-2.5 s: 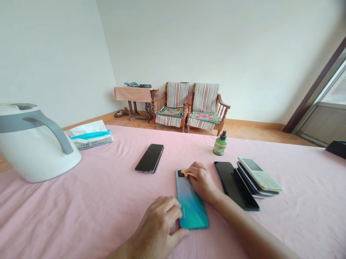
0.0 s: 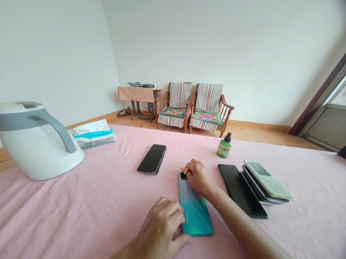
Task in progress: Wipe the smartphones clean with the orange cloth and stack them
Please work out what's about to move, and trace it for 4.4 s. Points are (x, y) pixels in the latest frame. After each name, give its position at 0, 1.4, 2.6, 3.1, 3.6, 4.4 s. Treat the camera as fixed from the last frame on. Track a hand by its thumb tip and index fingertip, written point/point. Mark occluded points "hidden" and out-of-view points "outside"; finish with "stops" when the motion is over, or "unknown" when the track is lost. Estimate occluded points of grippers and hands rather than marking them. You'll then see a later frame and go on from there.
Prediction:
blue gradient smartphone: (194, 202) (191, 200) (191, 197) (191, 198) (191, 197) (179, 184)
orange cloth: (186, 170) (179, 175) (200, 199) (214, 203) (215, 205) (228, 231)
left hand: (188, 244)/(187, 227) (184, 233)/(184, 225) (182, 231)/(187, 202) (186, 231)/(190, 205) (187, 226)/(194, 215) (173, 194)/(170, 187)
right hand: (189, 172)/(184, 176) (184, 176)/(177, 181) (205, 201)/(193, 200) (204, 198)/(203, 206) (206, 199)/(206, 209) (219, 226)/(219, 239)

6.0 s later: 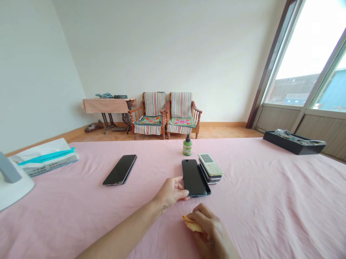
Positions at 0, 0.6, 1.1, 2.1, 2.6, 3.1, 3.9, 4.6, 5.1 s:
orange cloth: (193, 224) (192, 226) (192, 220) (192, 209) (193, 209) (194, 208) (194, 212) (211, 201) (209, 203)
black smartphone with cracked screen: (121, 169) (121, 169) (121, 169) (123, 168) (121, 167) (129, 175) (163, 206) stops
left hand: (192, 195)/(191, 180) (173, 187)/(171, 176) (122, 174)/(110, 166) (125, 176)/(115, 164) (121, 175)/(107, 162) (128, 177)/(126, 173) (150, 210)/(153, 198) (185, 160)/(185, 157) (187, 161)/(186, 159)

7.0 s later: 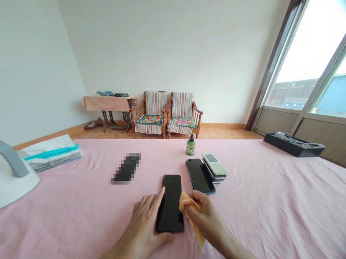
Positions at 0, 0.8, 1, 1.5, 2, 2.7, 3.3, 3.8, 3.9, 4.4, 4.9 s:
orange cloth: (189, 207) (184, 198) (184, 198) (183, 198) (184, 200) (184, 199) (182, 201) (179, 205) (177, 199) (174, 190) (175, 186)
left hand: (170, 235)/(167, 188) (163, 199)/(164, 190) (161, 189)/(165, 177) (170, 184)/(171, 170) (164, 175)/(163, 172) (162, 174)/(162, 172) (158, 215)/(159, 207) (161, 220)/(160, 210) (160, 220)/(160, 210) (160, 219)/(160, 211) (160, 218)/(157, 221)
right hand: (186, 204)/(185, 211) (179, 193)/(181, 199) (179, 192)/(180, 199) (178, 194)/(178, 200) (179, 194)/(179, 200) (178, 194)/(178, 200) (183, 206)/(177, 206) (182, 205)/(176, 213) (181, 201)/(175, 207) (180, 192)/(175, 199) (180, 188)/(176, 194)

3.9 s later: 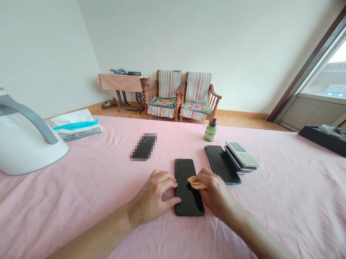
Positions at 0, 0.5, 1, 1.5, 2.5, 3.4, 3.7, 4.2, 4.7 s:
orange cloth: (196, 183) (192, 173) (194, 170) (192, 170) (176, 161) (176, 161) (176, 164) stops
left hand: (180, 200)/(179, 190) (180, 199)/(179, 192) (180, 198)/(177, 200) (180, 198)/(179, 199) (178, 203)/(176, 200) stops
right hand: (201, 185)/(194, 190) (199, 176)/(194, 182) (199, 172)/(194, 177) (199, 172)/(193, 177) (183, 163)/(176, 168) stops

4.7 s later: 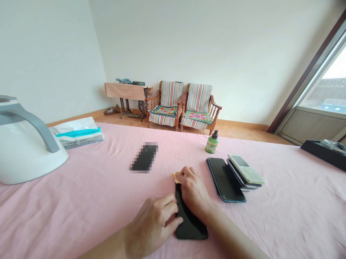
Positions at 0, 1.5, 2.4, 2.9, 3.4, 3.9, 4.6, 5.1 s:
orange cloth: (177, 178) (185, 175) (184, 177) (179, 179) (180, 188) (182, 189) (184, 181) (188, 200)
left hand: (178, 218)/(178, 220) (178, 218)/(179, 220) (178, 218)/(178, 220) (178, 217)/(178, 219) (178, 218)/(176, 223) (178, 218)/(175, 226) (182, 240)/(178, 224) (180, 246)/(182, 221)
right hand: (185, 179)/(179, 183) (189, 176)/(184, 181) (189, 179)/(183, 182) (186, 183)/(180, 188) (185, 189)/(179, 199) (186, 188)/(182, 196) (189, 183)/(182, 189) (194, 204)/(183, 206)

